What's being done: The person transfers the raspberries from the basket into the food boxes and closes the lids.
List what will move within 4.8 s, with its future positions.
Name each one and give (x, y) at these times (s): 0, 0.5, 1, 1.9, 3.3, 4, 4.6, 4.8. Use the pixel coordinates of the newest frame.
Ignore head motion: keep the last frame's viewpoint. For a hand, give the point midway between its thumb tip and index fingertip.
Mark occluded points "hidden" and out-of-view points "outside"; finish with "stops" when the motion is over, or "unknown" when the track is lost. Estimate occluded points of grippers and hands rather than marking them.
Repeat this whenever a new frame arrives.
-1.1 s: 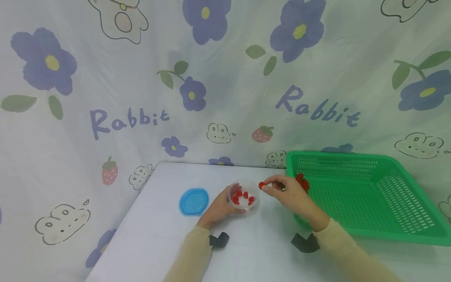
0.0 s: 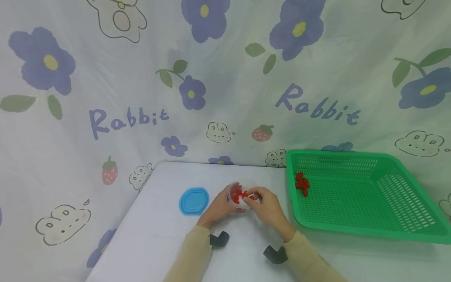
right hand: (238, 199) (237, 200) (237, 200) (248, 187) (294, 162) (299, 163) (300, 174) (300, 176)

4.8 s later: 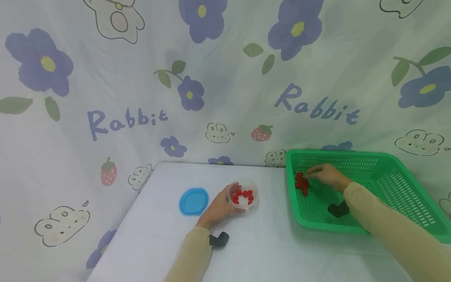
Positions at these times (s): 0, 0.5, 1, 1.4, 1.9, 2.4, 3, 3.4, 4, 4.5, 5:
red raspberry: hidden (304, 180) (304, 177) (305, 169) (301, 166) (287, 171) (267, 182) (254, 192) (245, 196) stops
right hand: (300, 176) (299, 181) (299, 178) (299, 170) (293, 166) (280, 174) (260, 185) (247, 194) (238, 200) stops

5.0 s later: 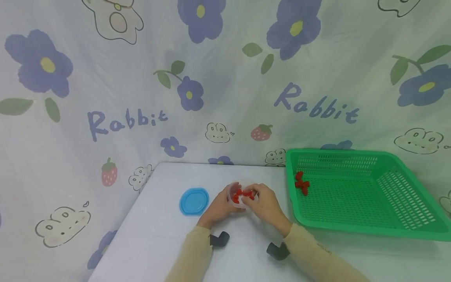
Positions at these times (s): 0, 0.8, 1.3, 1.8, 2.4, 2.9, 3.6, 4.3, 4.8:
right hand: (237, 197) (253, 182) (266, 173) (280, 162) (291, 158) (296, 162) (295, 172) (297, 178) (297, 172)

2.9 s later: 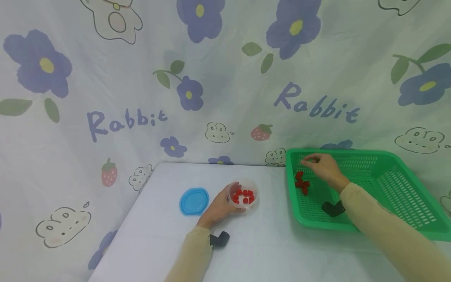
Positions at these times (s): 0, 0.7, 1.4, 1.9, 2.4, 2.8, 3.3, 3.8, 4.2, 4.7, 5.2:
red raspberry: (300, 174) (300, 174) (299, 175) (300, 173) (299, 166) (298, 163) (290, 165) (274, 172) (263, 179) (248, 190) (245, 193)
right hand: (296, 161) (295, 172) (297, 177) (298, 172) (294, 166) (291, 164) (282, 166) (268, 175) (256, 183) (243, 194) (239, 195)

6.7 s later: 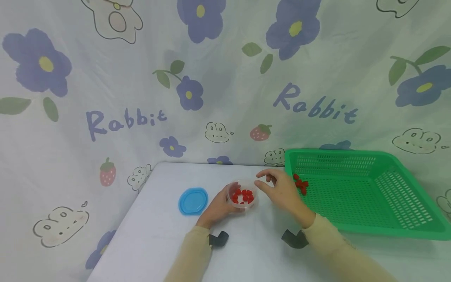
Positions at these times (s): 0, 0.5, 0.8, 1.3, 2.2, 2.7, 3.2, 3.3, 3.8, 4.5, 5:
red raspberry: (296, 178) (296, 178) (296, 178) (296, 178) (296, 178) (296, 178) (296, 177) (295, 177) (297, 174) (298, 166) (298, 166)
right hand: (250, 181) (266, 174) (274, 168) (288, 161) (293, 169) (290, 174) (290, 179) (290, 179) (291, 177) (290, 168) (290, 168)

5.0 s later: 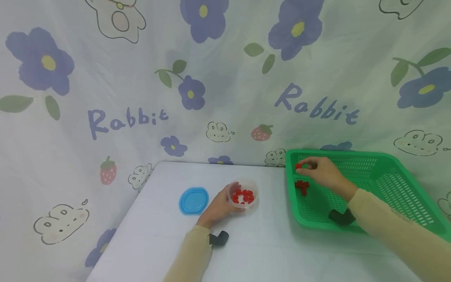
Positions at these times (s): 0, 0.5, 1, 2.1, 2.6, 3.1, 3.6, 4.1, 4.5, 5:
red raspberry: (299, 167) (293, 170) (277, 177) (247, 190) (242, 193) (240, 194) (242, 199) stops
right hand: (290, 169) (285, 172) (270, 180) (240, 192) (236, 194) (236, 195) (237, 190) (250, 181) (263, 176) (278, 169)

